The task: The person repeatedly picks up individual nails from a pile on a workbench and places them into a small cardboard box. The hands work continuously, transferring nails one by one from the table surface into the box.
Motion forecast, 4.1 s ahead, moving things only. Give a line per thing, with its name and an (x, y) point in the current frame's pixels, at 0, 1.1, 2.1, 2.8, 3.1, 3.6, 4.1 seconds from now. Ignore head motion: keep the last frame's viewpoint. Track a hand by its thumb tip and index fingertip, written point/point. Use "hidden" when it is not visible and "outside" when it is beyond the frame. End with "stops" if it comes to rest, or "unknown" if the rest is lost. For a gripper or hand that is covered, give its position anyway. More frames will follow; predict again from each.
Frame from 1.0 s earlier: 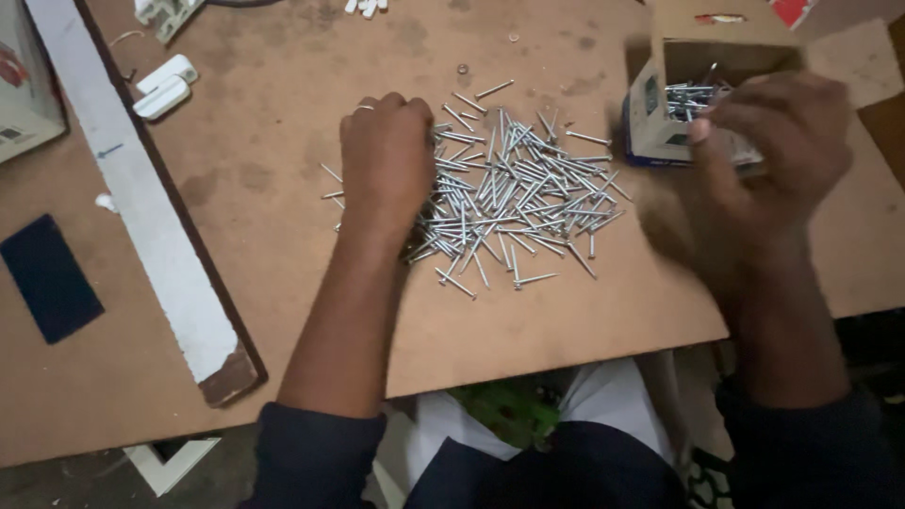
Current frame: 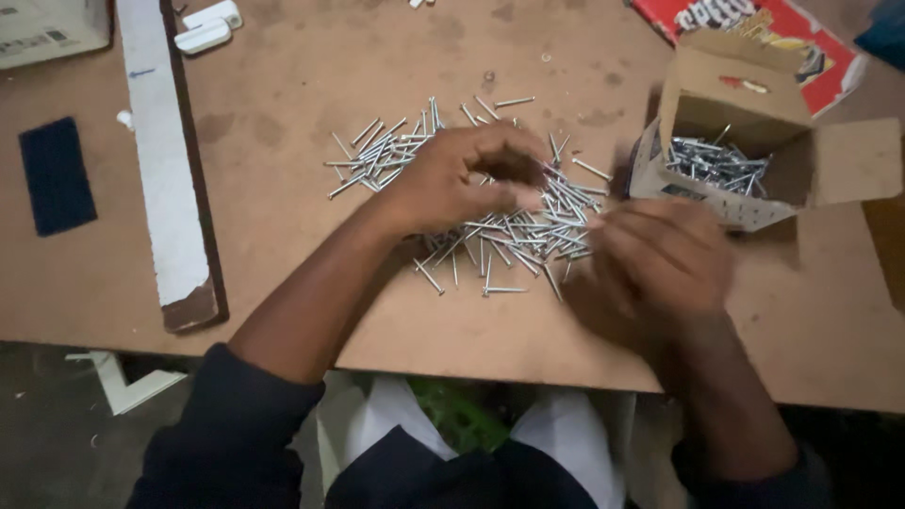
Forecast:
silver nail: hidden hidden hidden hidden (478, 123) (575, 185) hidden
left hand: (525, 198)/(534, 163) (485, 150)/(488, 130) (407, 142)/(390, 135) (427, 122)/(422, 114) (466, 130)/(462, 116) (467, 168)/(467, 150) (428, 151)/(428, 142)
right hand: (609, 236)/(609, 231) (584, 220)/(585, 192) (780, 188)/(792, 166) (542, 235)/(537, 219) (536, 225)/(535, 202) (607, 216)/(612, 186) (853, 126)/(870, 123)

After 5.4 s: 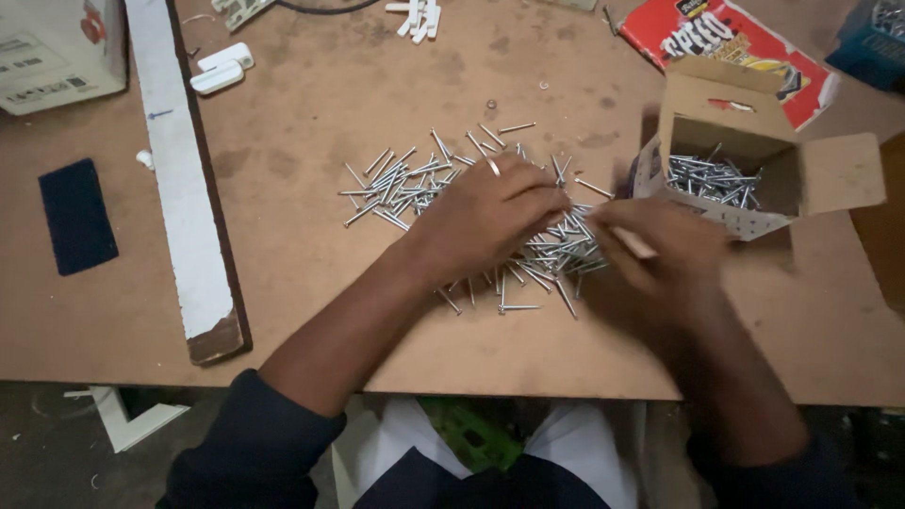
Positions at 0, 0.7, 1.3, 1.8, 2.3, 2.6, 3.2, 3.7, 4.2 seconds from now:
silver nail: hidden hidden hidden hidden hidden hidden hidden (481, 144) (554, 194)
left hand: (557, 222)/(559, 201) (550, 247)/(580, 231) (383, 75)/(374, 73) (405, 166)/(402, 161) (400, 158)/(400, 152) (400, 158)/(401, 152) (402, 147)/(401, 133) (467, 155)/(475, 140) (537, 197)/(548, 185)
right hand: (606, 226)/(612, 213) (604, 223)/(603, 198) (753, 202)/(756, 179) (580, 271)/(577, 250) (559, 281)/(554, 252) (554, 273)/(550, 252) (550, 278)/(546, 254) (542, 274)/(539, 247) (622, 269)/(629, 237)

